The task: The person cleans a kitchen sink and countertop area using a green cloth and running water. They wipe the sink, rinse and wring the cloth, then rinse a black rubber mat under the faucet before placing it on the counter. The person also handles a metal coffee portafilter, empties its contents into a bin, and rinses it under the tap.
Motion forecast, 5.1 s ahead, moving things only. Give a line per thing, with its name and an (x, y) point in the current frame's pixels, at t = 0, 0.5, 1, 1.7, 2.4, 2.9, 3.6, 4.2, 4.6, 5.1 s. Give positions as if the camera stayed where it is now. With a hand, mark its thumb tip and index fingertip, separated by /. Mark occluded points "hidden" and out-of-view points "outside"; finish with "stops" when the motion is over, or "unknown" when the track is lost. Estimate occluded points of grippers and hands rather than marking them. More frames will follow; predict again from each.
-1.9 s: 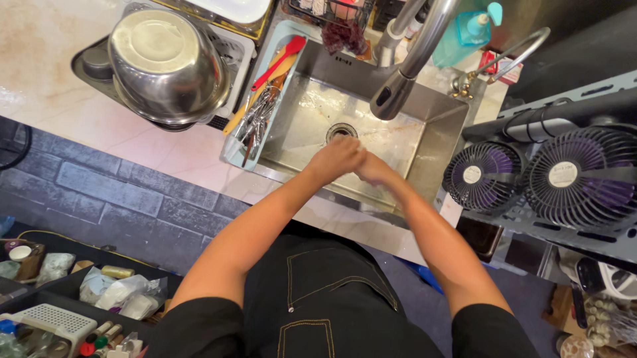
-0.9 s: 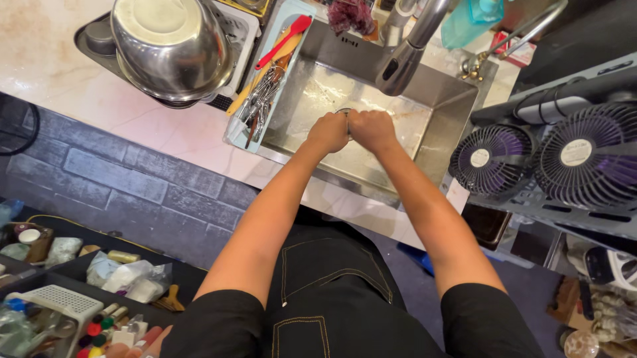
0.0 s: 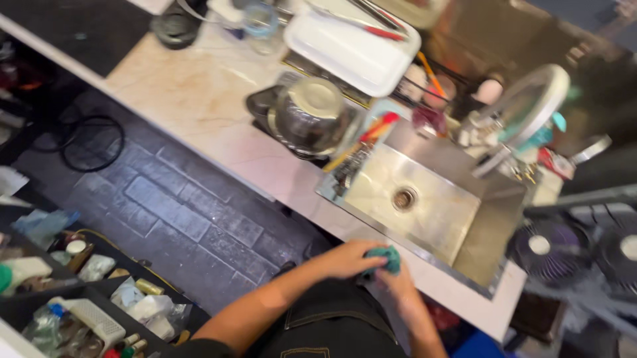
green cloth: (383, 260) (257, 262) (216, 278) (317, 259) (422, 272) (474, 248) (416, 268) (413, 259) stops
left hand: (382, 261)/(386, 252) (239, 269)/(239, 271) (210, 266)/(204, 267) (296, 269)/(289, 255) (386, 265)/(388, 251) (409, 212)/(425, 202) (353, 267)/(357, 260) (381, 236)/(389, 219) (415, 220)/(420, 200) (444, 177)/(448, 177)
right hand: (379, 270)/(381, 258) (273, 263)/(277, 246) (268, 269)/(270, 233) (325, 281)/(338, 273) (467, 300)/(466, 288) (546, 263)/(549, 267) (487, 334)/(481, 326) (451, 250)/(453, 235) (461, 164)/(480, 137) (432, 184)/(427, 181)

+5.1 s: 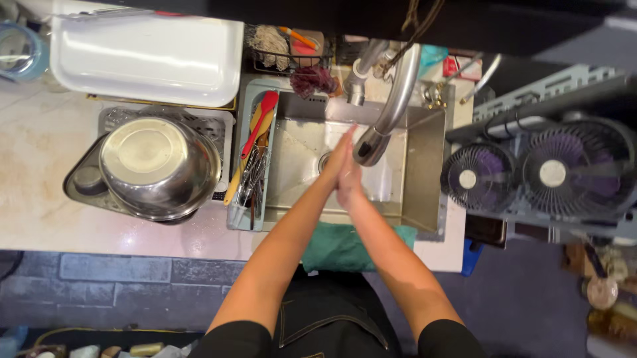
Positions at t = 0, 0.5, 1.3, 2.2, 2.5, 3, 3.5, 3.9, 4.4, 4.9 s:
left hand: (358, 140)/(363, 133) (370, 167)/(377, 160) (380, 231)/(380, 217) outside outside outside outside outside outside outside
right hand: (350, 151)/(345, 145) (388, 113)/(376, 99) (379, 213)/(369, 202) (136, 321)/(122, 316) (43, 308)/(33, 305) outside outside outside outside outside

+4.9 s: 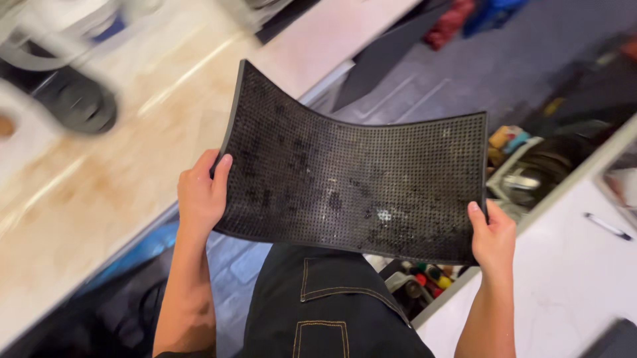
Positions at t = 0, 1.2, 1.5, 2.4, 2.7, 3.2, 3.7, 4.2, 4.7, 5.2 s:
black rubber bar mat: (348, 184) outside outside outside outside outside outside stops
left hand: (227, 157)/(224, 157) outside outside outside outside outside outside outside outside outside
right hand: (475, 205)/(471, 203) outside outside outside outside outside outside outside outside outside

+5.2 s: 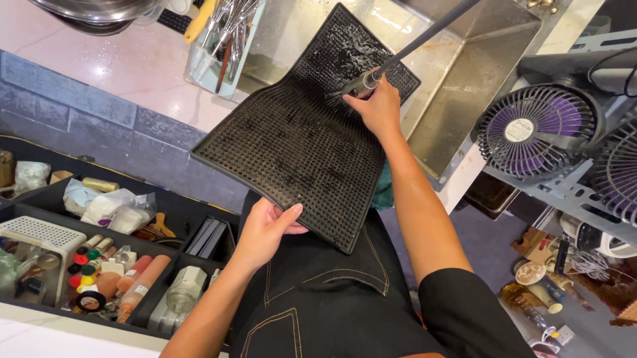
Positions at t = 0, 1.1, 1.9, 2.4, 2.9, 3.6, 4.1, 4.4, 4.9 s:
black rubber bar mat: (309, 134) (312, 134) (314, 134) (312, 134) (321, 128) (416, 64) (338, 149) (321, 154) (317, 151)
pull-out faucet spray head: (363, 85) (346, 73) (361, 70) (363, 74) (371, 78) (413, 78) (443, 78) (410, 94) (371, 92)
left hand: (297, 206)/(301, 197) (301, 200)/(304, 193) (302, 200)/(304, 196) (301, 200)/(304, 195) (307, 183)/(312, 174) (399, 124)/(407, 88) (294, 223)/(303, 212) (308, 222)/(314, 214) (307, 226)/(312, 216)
right hand: (348, 97)/(366, 83) (331, 85)/(346, 66) (343, 82)/(361, 65) (345, 84)/(363, 68) (353, 88)/(372, 72) (441, 76)/(452, 69) (423, 89)/(445, 68) (395, 105)/(414, 90) (356, 103)/(374, 86)

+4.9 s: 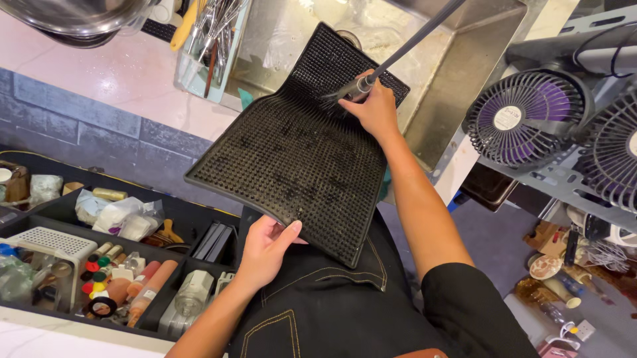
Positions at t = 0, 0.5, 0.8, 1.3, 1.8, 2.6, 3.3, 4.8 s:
black rubber bar mat: (304, 149) (303, 146) (302, 147) (301, 148) (302, 148) (337, 112) (320, 103) (301, 132)
pull-out faucet spray head: (356, 88) (359, 85) (361, 84) (356, 82) (359, 78) (396, 71) (425, 70) (365, 105)
left hand: (296, 224)/(301, 214) (298, 225)/(301, 218) (298, 224)/(301, 218) (298, 224)/(301, 217) (299, 222)/(302, 215) (335, 143)/(339, 141) (300, 186)/(303, 154) (295, 195)/(302, 196)
right hand: (343, 100)/(360, 83) (346, 95)/(362, 79) (348, 95)/(364, 79) (342, 95)/(360, 79) (344, 87)/(363, 70) (381, 79)/(401, 62) (411, 77)/(432, 59) (344, 119)/(357, 96)

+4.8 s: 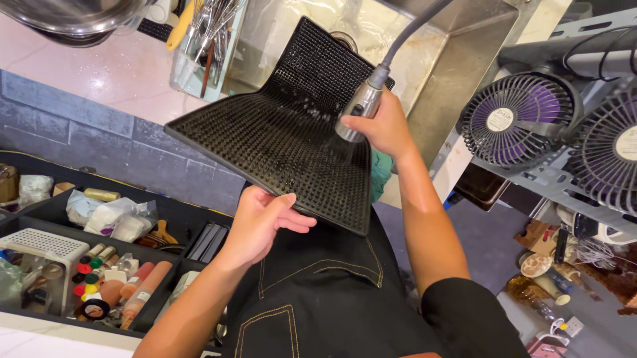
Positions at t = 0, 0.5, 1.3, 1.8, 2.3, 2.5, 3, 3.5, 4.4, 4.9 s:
black rubber bar mat: (297, 134) (296, 129) (302, 114) (314, 96) (325, 106) (323, 104) (325, 121) (321, 122) (312, 128) (315, 128)
pull-out faucet spray head: (360, 107) (359, 120) (336, 91) (342, 87) (330, 75) (350, 85) (326, 65) (383, 32) (391, 97) (405, 80)
left hand: (291, 196)/(298, 197) (295, 193)/(302, 200) (325, 170)/(337, 173) (341, 162)/(352, 166) (347, 164)/(356, 169) (350, 168)/(355, 176) (351, 177)/(347, 182) (344, 184)/(340, 190) (324, 210)/(320, 220) (321, 209)/(319, 219)
right hand: (340, 121)/(352, 99) (344, 137)/(345, 114) (322, 114)/(335, 78) (327, 113)/(342, 75) (314, 104)/(328, 64) (328, 111)/(340, 72) (314, 91)/(321, 58) (356, 46)/(381, 14) (373, 115)/(387, 80) (381, 102)/(406, 79)

